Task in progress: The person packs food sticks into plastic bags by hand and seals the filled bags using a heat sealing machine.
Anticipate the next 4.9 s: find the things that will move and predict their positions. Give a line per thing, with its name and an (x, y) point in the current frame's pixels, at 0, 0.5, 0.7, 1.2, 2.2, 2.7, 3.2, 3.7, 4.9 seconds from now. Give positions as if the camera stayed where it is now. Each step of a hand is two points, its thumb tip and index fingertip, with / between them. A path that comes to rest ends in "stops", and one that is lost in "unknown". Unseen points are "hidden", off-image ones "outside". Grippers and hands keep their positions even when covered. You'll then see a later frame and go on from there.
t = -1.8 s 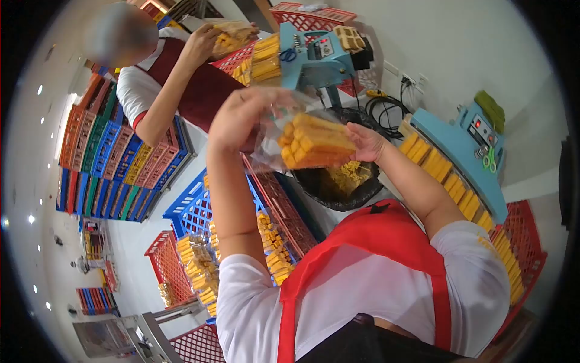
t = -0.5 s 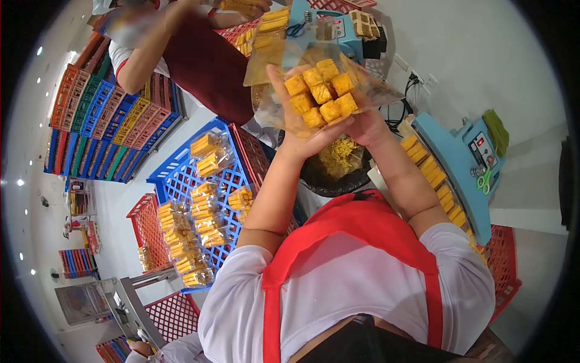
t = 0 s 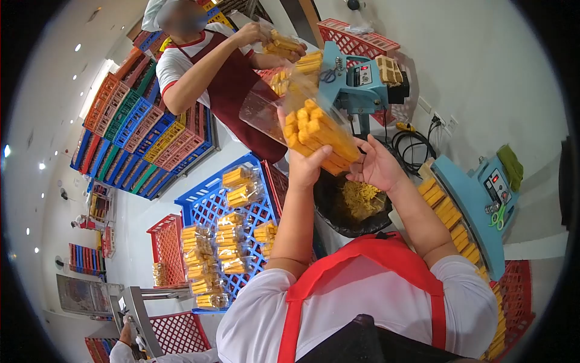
clear bag of yellow food sticks: (317, 136) (318, 133) (320, 136) (363, 111) (369, 125) (356, 130) (372, 109) (361, 114) (376, 153)
left hand: (333, 148)/(284, 109) (320, 141)/(287, 106) (311, 142)/(297, 106) (347, 119)/(327, 93) unknown
right hand: (371, 135)/(348, 139) (368, 141)/(341, 154) (366, 140)/(338, 152) (392, 127)/(364, 122) (404, 134)/(386, 126) (406, 132)/(368, 137) (399, 135)/(392, 109) (392, 147)/(395, 110) (376, 127)/(364, 132)

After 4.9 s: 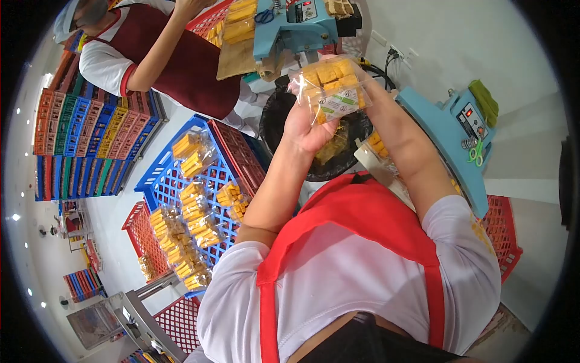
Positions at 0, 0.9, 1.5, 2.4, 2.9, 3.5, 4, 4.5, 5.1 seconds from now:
clear bag of yellow food sticks: (330, 88) (248, 205) (219, 237) hidden hidden hidden hidden hidden hidden
left hand: (309, 84)/(326, 76) (239, 189)/(253, 179) (220, 235)/(230, 229) (217, 229)/(227, 229) (222, 211)/(223, 205) (409, 121)/(407, 111) (423, 131)/(416, 124) (397, 125)/(392, 110) (392, 124)/(394, 114)
right hand: (326, 58)/(311, 66) (234, 167)/(242, 171) (216, 240)/(219, 242) (387, 155)/(384, 149) (420, 158)/(422, 147) (448, 134)/(455, 128) (418, 148)/(433, 140) (416, 139)/(425, 138) (420, 147)/(437, 139)

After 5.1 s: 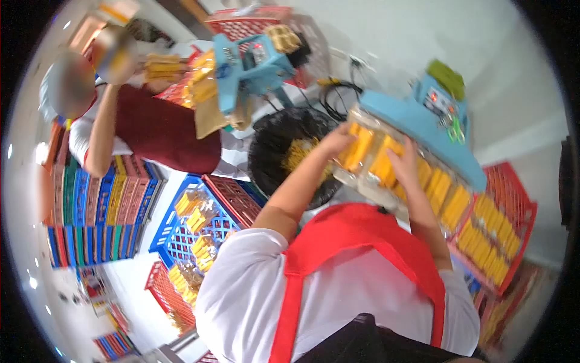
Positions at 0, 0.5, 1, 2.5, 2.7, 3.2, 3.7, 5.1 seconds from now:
sealed pack of yellow food sticks: (357, 148) (359, 147) (351, 152) (348, 149) (349, 149) (346, 149) (349, 149) (386, 160)
sealed pack of yellow food sticks: (456, 207) (456, 207) (456, 207) (456, 207) (455, 205) (453, 206) (454, 203) (438, 188)
left hand: (358, 138)/(359, 127) (361, 137)/(368, 126) (359, 141)/(365, 129) (360, 141)/(365, 130) (360, 140)/(365, 130) (355, 140)/(360, 131) (350, 135)/(360, 130) (383, 143)/(397, 151)
right hand: (390, 151)/(405, 137) (393, 141)/(395, 135) (384, 151)/(396, 143) (443, 186)/(454, 180) (455, 193)/(466, 187) (447, 207)/(467, 200) (454, 212)/(468, 190) (446, 204)/(442, 189)

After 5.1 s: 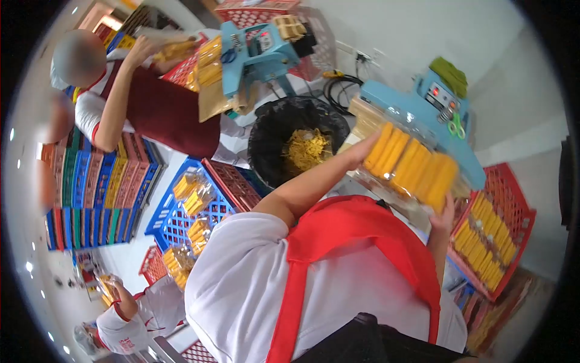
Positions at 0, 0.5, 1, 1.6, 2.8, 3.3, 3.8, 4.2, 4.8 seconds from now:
sealed pack of yellow food sticks: (385, 151) (368, 160) (354, 168) (379, 185) (485, 229) (482, 170) stops
sealed pack of yellow food sticks: (412, 167) (403, 171) (395, 182) (417, 197) (497, 243) (492, 185) (492, 183) (490, 178) (495, 190)
sealed pack of yellow food sticks: (437, 181) (434, 176) (434, 190) (453, 207) (517, 248) (507, 197) (503, 200) (505, 197) (507, 214)
left hand: (382, 130)/(396, 140) (370, 140)/(385, 150) (370, 155)/(382, 158) (389, 179)/(406, 179) (503, 219)/(500, 221) (498, 167)/(498, 173) (495, 181)/(492, 172) (496, 183)/(497, 172) (503, 210)/(505, 199)
right hand: (444, 197)/(441, 183) (445, 182)/(430, 172) (445, 193)/(430, 181) (459, 205)/(446, 195) (514, 253)/(513, 246) (508, 200)/(505, 193) (505, 202)/(501, 200) (500, 189)/(500, 187) (511, 215)/(511, 212)

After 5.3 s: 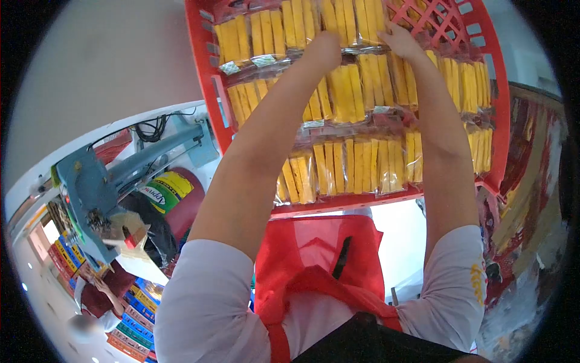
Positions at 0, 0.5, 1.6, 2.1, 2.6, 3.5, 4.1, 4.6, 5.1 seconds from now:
sealed pack of yellow food sticks: (339, 22) (305, 29) hidden hidden hidden hidden hidden hidden hidden
sealed pack of yellow food sticks: (370, 19) (350, 24) hidden hidden hidden hidden hidden hidden hidden
clear bag of yellow food sticks: hidden hidden (177, 331) (180, 317) (189, 314) (85, 315) (82, 315) (84, 316) (95, 317)
left hand: (337, 53)/(337, 39) (227, 303)/(229, 297) (182, 333)/(186, 329) (190, 322)/(182, 321) (191, 321)/(193, 320) (85, 329)/(83, 326) (86, 325)/(74, 308) (88, 324)/(77, 310) (84, 309)/(82, 303)
right hand: (377, 33)/(381, 23) (350, 207)/(355, 189) (116, 300)/(118, 290) (115, 295)/(115, 287) (109, 293)/(109, 285) (81, 298)/(89, 304) (80, 315)/(83, 310) (88, 321)/(78, 311) (78, 317)/(74, 307)

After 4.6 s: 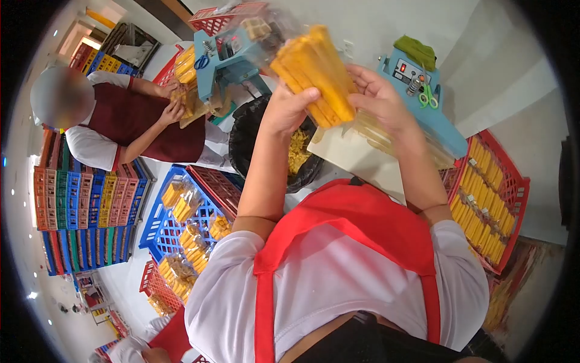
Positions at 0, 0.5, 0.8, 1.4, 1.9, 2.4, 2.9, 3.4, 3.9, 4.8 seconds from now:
clear bag of yellow food sticks: (315, 76) (354, 119) (350, 100) (330, 99) (345, 119) (346, 125) (356, 145) (354, 149) (352, 153) (344, 164)
left hand: (318, 88)/(311, 55) (326, 82)/(360, 86) (328, 76)/(361, 82) (301, 87)/(323, 74) (337, 126)/(338, 109) (327, 112)/(332, 113) (346, 116)/(349, 109) (348, 123)/(349, 116) (346, 128)/(342, 116) (334, 140)/(338, 135)
right hand: (350, 96)/(341, 65) (354, 66)/(334, 53) (346, 64)/(328, 72) (353, 94)/(345, 63) (361, 122)/(356, 110) (367, 121)/(361, 120) (371, 118)/(368, 116) (365, 123)/(365, 120) (367, 131)/(369, 116) (347, 136)/(343, 128)

